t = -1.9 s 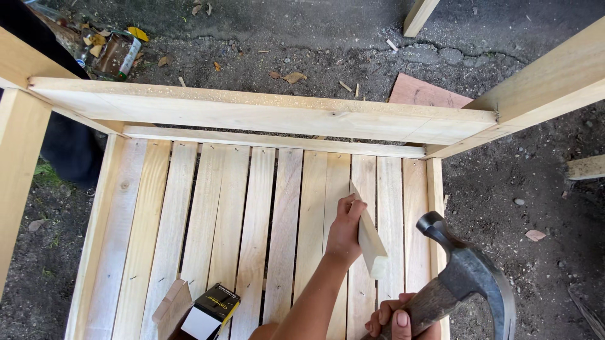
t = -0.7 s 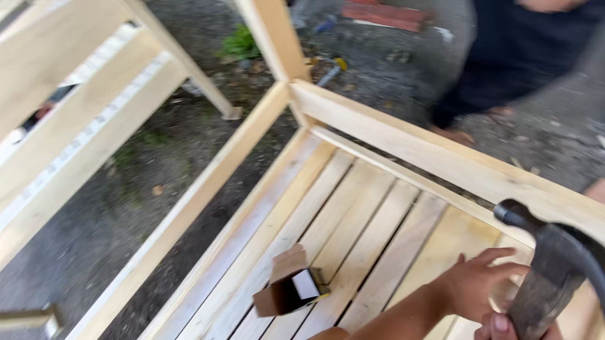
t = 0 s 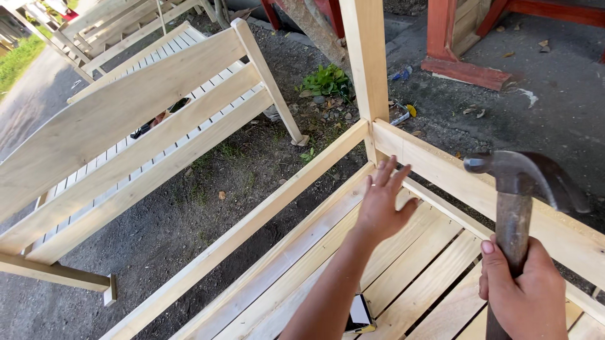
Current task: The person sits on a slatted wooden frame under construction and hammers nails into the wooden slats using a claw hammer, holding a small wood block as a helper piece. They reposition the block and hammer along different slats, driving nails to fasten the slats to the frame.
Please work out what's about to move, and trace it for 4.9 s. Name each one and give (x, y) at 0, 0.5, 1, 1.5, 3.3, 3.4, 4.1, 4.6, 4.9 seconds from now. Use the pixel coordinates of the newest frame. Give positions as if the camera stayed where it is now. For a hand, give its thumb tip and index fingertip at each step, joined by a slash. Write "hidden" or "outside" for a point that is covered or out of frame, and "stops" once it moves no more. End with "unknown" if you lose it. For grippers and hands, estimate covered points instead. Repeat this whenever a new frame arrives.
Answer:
claw hammer: (511, 241) (537, 250) outside hidden (537, 258) (550, 284) outside outside outside
small wood block: hidden hidden outside hidden (465, 272) (482, 284) (482, 330) outside outside
left hand: (414, 201)/(406, 165) (412, 209)/(408, 178) outside outside/(477, 338) (477, 297)/(472, 263) (486, 302)/(485, 272) outside/(486, 324) outside outside
right hand: (485, 242)/(494, 249) (496, 254)/(510, 245) outside (465, 329)/(477, 323) outside unknown

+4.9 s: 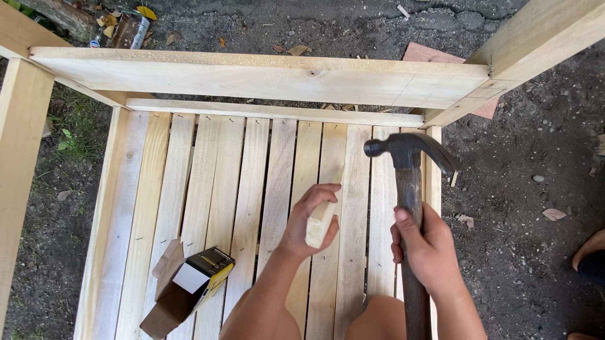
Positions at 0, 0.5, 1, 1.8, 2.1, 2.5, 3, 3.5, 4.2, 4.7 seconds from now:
claw hammer: (410, 212) (406, 213) (400, 226) (390, 229) (405, 216) (391, 212) (361, 167) (381, 181) (382, 178) (386, 193)
small wood block: (323, 213) (343, 229) (362, 237) (351, 219) (348, 214) (345, 213) (344, 206) (345, 209) (346, 216) (342, 227)
left hand: (333, 218)/(332, 202) (350, 241)/(351, 225) (372, 253)/(371, 233) (360, 226)/(356, 202) (357, 222)/(353, 199) (355, 216)/(352, 195) (354, 211)/(350, 189) (354, 210)/(350, 189) (357, 220)/(352, 199) (353, 232)/(349, 216)
right hand: (397, 215)/(395, 217) (390, 208)/(393, 219) (394, 215)/(401, 226) (382, 216)/(386, 229) (392, 211)/(397, 227) (380, 200)/(387, 207) (354, 168)/(367, 174) (364, 167)/(376, 173) (366, 166)/(378, 178) (373, 168)/(379, 185)

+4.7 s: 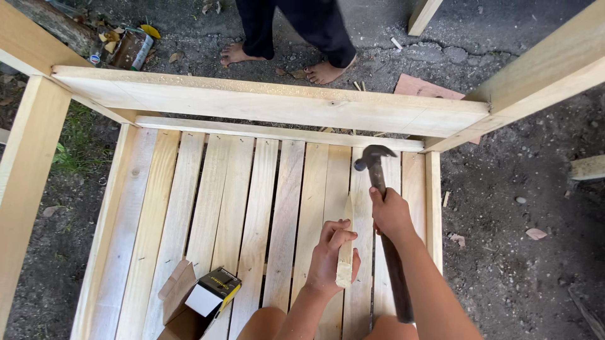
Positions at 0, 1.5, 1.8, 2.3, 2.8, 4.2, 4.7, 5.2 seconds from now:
claw hammer: (385, 212) (375, 217) (374, 215) (375, 240) (385, 236) (378, 252) (363, 200) (378, 195)
small wood block: (346, 246) (336, 244) (327, 253) (327, 253) (317, 245) (315, 243) (301, 219) (300, 222)
left hand: (356, 251)/(353, 235) (331, 248)/(329, 239) (323, 259)/(322, 251) (333, 257)/(334, 243) (329, 248)/(329, 234) (329, 247)/(328, 231) (324, 238)/(322, 220) (329, 240)/(326, 221)
right hand: (372, 188)/(378, 204) (366, 201)/(376, 210) (366, 202)/(376, 211) (361, 222)/(367, 234) (375, 220)/(374, 235) (366, 244)/(371, 258) (346, 191)/(356, 194) (359, 193)/(370, 194)

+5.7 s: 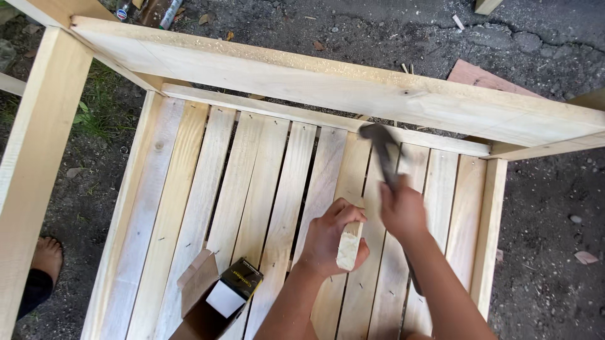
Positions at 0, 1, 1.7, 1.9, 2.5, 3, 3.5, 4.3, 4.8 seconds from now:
claw hammer: (395, 194) (408, 221) (391, 220) (445, 224) (394, 234) (383, 218) (383, 216) (395, 217) (392, 222)
small wood block: (351, 238) (341, 193) (351, 186) stops
open black and yellow cardboard nail box: (221, 298) (221, 298) (259, 270) (376, 222) (479, 217) stops
left hand: (359, 240)/(358, 220) (310, 189)/(295, 178) (247, 235)/(256, 219) (348, 200)/(345, 173) (317, 191)/(301, 175) (305, 192)/(282, 173) (300, 191)/(279, 172) (317, 189)/(293, 170) (313, 197)/(293, 175)
right hand: (385, 184)/(397, 189) (398, 206)/(409, 211) (375, 206)/(378, 207) (428, 222)/(435, 219) (384, 231)/(390, 224) (373, 207)/(383, 208) (371, 202)/(382, 206) (383, 204)/(397, 211) (381, 214)/(393, 220)

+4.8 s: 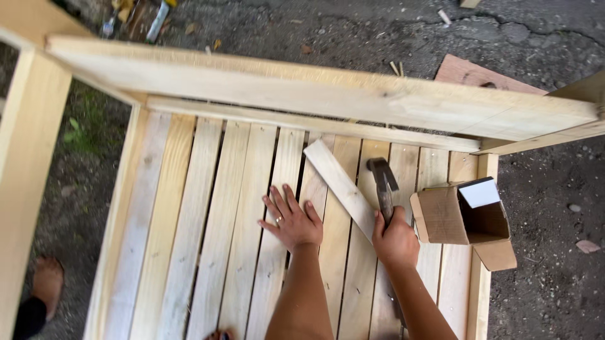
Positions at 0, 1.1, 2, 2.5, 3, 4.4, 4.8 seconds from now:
claw hammer: (389, 222) (397, 250) (387, 229) (385, 219) (377, 213) (399, 216) (393, 224)
small wood block: (340, 186) (340, 186) (340, 186) (279, 172) (293, 167) (324, 224) (327, 238)
left hand: (309, 201)/(287, 180) (336, 215)/(346, 184) (346, 174)/(301, 154) (300, 158)/(279, 145) (303, 172)/(303, 151) (339, 219)/(332, 196) (339, 233)/(334, 208)
right hand: (378, 214)/(391, 219) (383, 245)/(399, 246) (376, 228)/(387, 224) (373, 213)/(384, 212) (364, 203)/(375, 201) (379, 192)/(385, 208) (374, 202)/(380, 217)

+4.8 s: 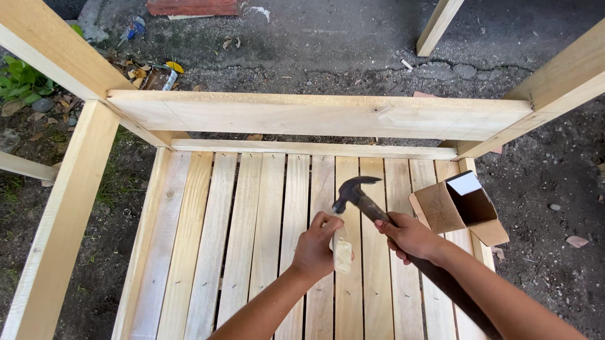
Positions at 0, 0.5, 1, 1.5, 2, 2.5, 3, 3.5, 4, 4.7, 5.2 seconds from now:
claw hammer: (397, 236) (389, 232) (362, 201) (359, 202) (367, 202) (378, 205) (362, 205) (368, 210) (356, 208) (379, 212) (391, 190)
small wood block: (341, 247) (337, 248) (336, 234) (337, 235) (336, 235) (342, 240) (334, 248) (285, 246) (253, 186) (262, 208) (280, 194)
left hand: (350, 250)/(341, 226) (347, 251)/(338, 226) (346, 241)/(337, 226) (350, 246)/(339, 229) (349, 246)/(339, 231) (352, 245)/(342, 224) (347, 246)/(338, 228) (304, 234)/(302, 221) (273, 199)/(263, 185) (295, 210)/(286, 196) (305, 202)/(297, 186)
right hand: (377, 217)/(384, 231) (367, 218)/(377, 225) (345, 192)/(359, 193) (346, 191)/(359, 194) (350, 195)/(363, 197) (361, 190)/(372, 200) (349, 192)/(362, 197) (353, 199)/(365, 207) (345, 203)/(358, 209) (363, 197)/(376, 205) (367, 187)/(381, 192)

